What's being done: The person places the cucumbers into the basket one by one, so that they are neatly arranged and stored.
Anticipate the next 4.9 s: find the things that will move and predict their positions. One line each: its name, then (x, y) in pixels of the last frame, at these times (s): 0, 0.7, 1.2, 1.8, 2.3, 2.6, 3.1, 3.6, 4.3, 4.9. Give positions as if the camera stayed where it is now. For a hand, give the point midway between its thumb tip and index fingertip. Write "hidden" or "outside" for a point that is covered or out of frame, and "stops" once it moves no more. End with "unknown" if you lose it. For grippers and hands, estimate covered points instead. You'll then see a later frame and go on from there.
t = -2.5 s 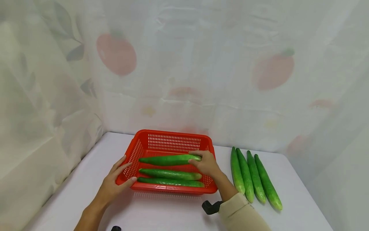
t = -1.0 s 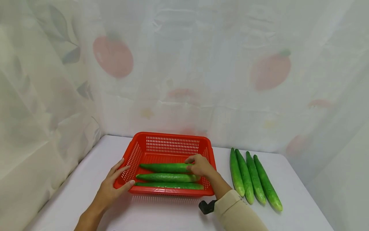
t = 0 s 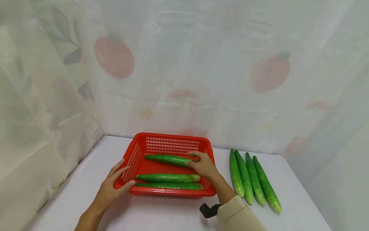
right hand: (182, 160) (212, 158) (239, 161) (265, 168) (275, 176) (277, 179) (278, 186) (270, 191) (274, 196) (280, 194)

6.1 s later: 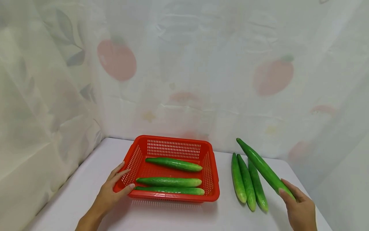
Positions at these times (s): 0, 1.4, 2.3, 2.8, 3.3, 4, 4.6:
long green cucumber: (265, 170) (220, 151) (189, 153) (178, 157) (174, 163) (171, 169) (170, 172)
right hand: (278, 184) (237, 163) (206, 157) (193, 159) (186, 163) (181, 168) (183, 169)

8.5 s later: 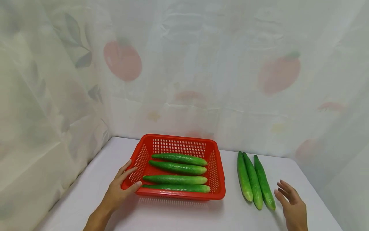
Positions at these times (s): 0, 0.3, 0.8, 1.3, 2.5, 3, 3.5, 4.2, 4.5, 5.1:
long green cucumber: (264, 182) (264, 182) (264, 182) (263, 183) (271, 180) (268, 174) (261, 169) (254, 162) (247, 160) (230, 160)
right hand: (275, 185) (275, 187) (267, 192) (265, 195) (283, 196) (284, 191) (282, 187) (278, 180) (273, 176) (256, 172)

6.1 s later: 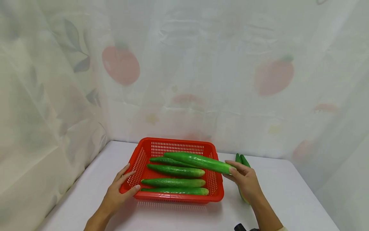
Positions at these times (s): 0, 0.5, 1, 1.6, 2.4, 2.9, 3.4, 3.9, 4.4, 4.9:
long green cucumber: (198, 162) (185, 164) (176, 166) (176, 170) (174, 174) stops
right hand: (223, 166) (209, 164) (197, 164) (191, 165) (192, 166) (194, 164) (203, 161) (218, 160) (238, 165) (249, 170)

